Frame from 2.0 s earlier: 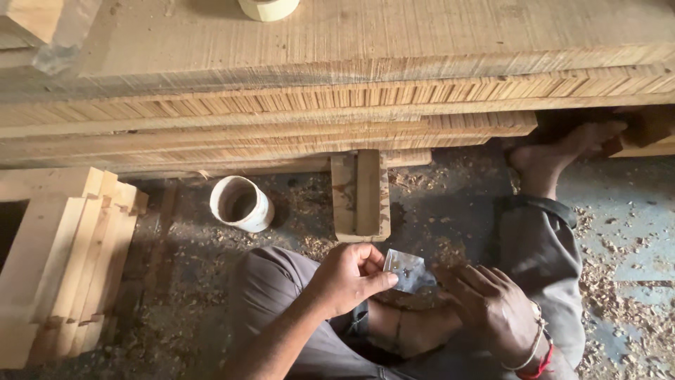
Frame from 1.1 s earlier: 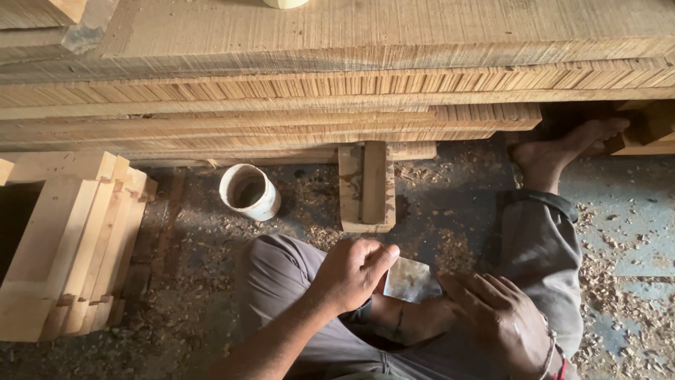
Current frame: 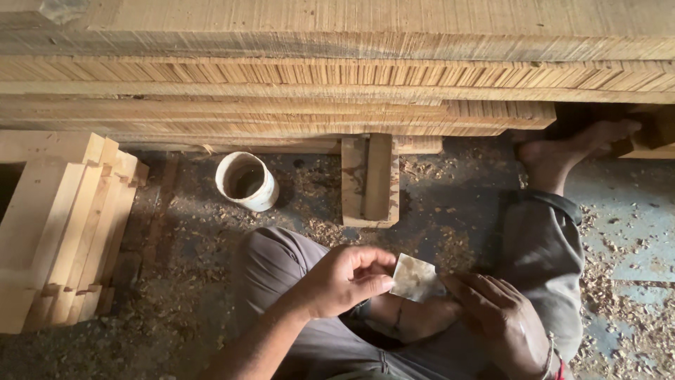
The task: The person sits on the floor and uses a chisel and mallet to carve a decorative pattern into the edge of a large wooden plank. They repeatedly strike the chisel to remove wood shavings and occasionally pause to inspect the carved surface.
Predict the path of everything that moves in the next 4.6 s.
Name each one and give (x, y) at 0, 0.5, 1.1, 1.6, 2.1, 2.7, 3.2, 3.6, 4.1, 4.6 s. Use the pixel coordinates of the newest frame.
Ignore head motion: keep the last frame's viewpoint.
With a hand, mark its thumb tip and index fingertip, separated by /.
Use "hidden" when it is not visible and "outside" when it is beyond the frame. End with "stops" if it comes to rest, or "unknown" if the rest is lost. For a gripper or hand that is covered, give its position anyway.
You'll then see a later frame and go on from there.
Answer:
wide chisel with wooden handle: (437, 287) (425, 295) (426, 288) (399, 253) (399, 209) (401, 211) (398, 196) (392, 185) (392, 191) (391, 176)
left hand: (393, 287)/(399, 264) (386, 270)/(391, 265) (396, 263)/(380, 279) (380, 231)/(384, 239) (375, 206)/(372, 206) (375, 205)/(372, 211) (369, 208)/(366, 206) (397, 237)/(383, 193) (395, 233)/(379, 184) (395, 230)/(379, 174)
right hand: (462, 313)/(449, 276) (441, 316)/(431, 283) (437, 300)/(435, 314) (408, 273)/(400, 264) (400, 218)/(393, 193) (402, 220)/(395, 195) (406, 203)/(398, 193) (393, 190)/(388, 183) (394, 198)/(383, 185) (398, 194)/(382, 169)

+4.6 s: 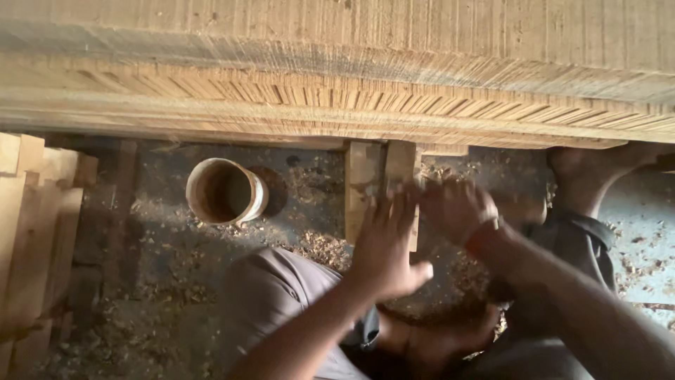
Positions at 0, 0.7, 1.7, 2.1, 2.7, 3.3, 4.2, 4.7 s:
wide chisel with wooden handle: (422, 195) (426, 197) (427, 204) (427, 174) (422, 215) (425, 245) (424, 226) (421, 225)
left hand: (427, 277)/(407, 195) (426, 287)/(411, 206) (426, 287)/(411, 203) (426, 260)/(414, 178) (423, 304)/(409, 220) (424, 326)/(418, 242) (423, 306)/(412, 224) (422, 307)/(408, 222)
right hand: (427, 216)/(406, 181) (438, 224)/(418, 189) (435, 234)/(412, 192) (433, 197)/(414, 163) (425, 249)/(413, 205) (429, 257)/(416, 228) (424, 244)/(408, 217) (425, 235)/(416, 217)

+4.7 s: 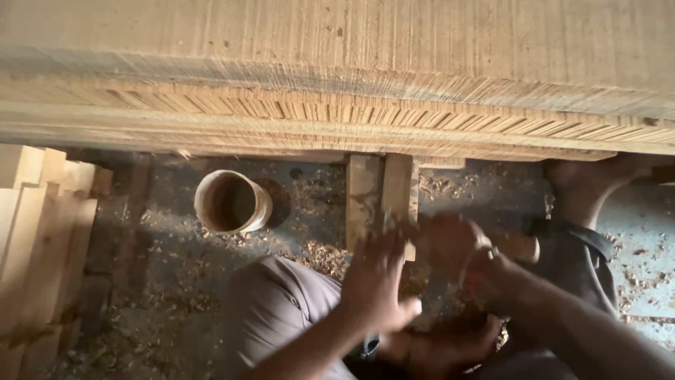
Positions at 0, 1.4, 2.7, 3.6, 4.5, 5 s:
wide chisel with wooden handle: (416, 229) (415, 178) (412, 226) (409, 228) (413, 183) (412, 183)
left hand: (415, 306)/(401, 224) (416, 255)/(402, 179) (428, 298)/(403, 224) (422, 303)/(402, 231) (431, 266)/(407, 195) (424, 263)/(403, 191)
right hand: (419, 239)/(412, 222) (417, 199)/(408, 168) (420, 258)/(402, 217) (413, 243)/(401, 217) (427, 196)/(409, 180) (422, 196)/(418, 185)

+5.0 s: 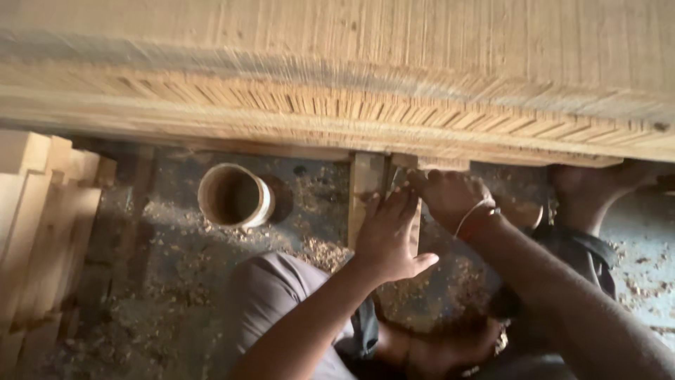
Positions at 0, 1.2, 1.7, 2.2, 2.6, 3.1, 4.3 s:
wide chisel with wooden handle: (420, 184) (410, 235) (410, 237) (414, 223) (418, 202) (418, 202) (414, 232)
left hand: (430, 266)/(411, 192) (419, 305)/(410, 227) (419, 308)/(408, 231) (424, 304)/(404, 229) (430, 283)/(409, 205) (422, 285)/(407, 206) (429, 304)/(410, 222)
right hand: (429, 197)/(425, 186) (414, 253)/(401, 222) (412, 245)/(405, 223) (427, 241)/(396, 216) (430, 217)/(415, 196) (425, 256)/(416, 200) (417, 243)/(403, 219)

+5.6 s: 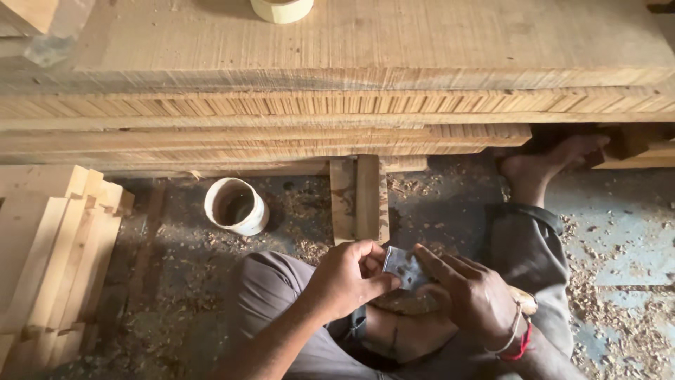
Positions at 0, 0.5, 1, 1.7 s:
wide chisel with wooden handle: (421, 274) (434, 313) (431, 295) (400, 240)
left hand: (396, 285)/(385, 268) (406, 300)/(387, 304) (407, 268)/(382, 286) (368, 241)/(371, 235)
right hand: (427, 291)/(419, 246) (439, 335)/(434, 281) (433, 313)/(430, 263) (400, 254)/(392, 221)

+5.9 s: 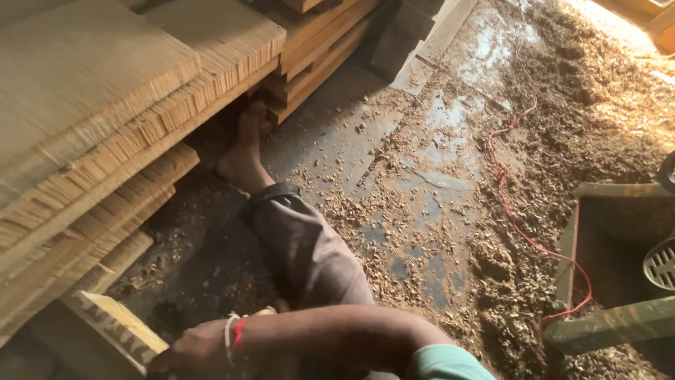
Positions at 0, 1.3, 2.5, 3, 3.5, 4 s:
wide chisel with wooden handle: hidden (293, 321) (301, 336) (308, 354) (265, 285) (446, 219)
left hand: (187, 356)/(177, 359) (246, 370)/(245, 346) (248, 350)/(253, 365) (242, 377)/(252, 376) unknown
right hand: (181, 379)/(160, 373) (335, 323)/(299, 301) (339, 314)/(326, 329) (335, 332)/(321, 355) (285, 323)/(274, 287) (441, 230)/(447, 229)

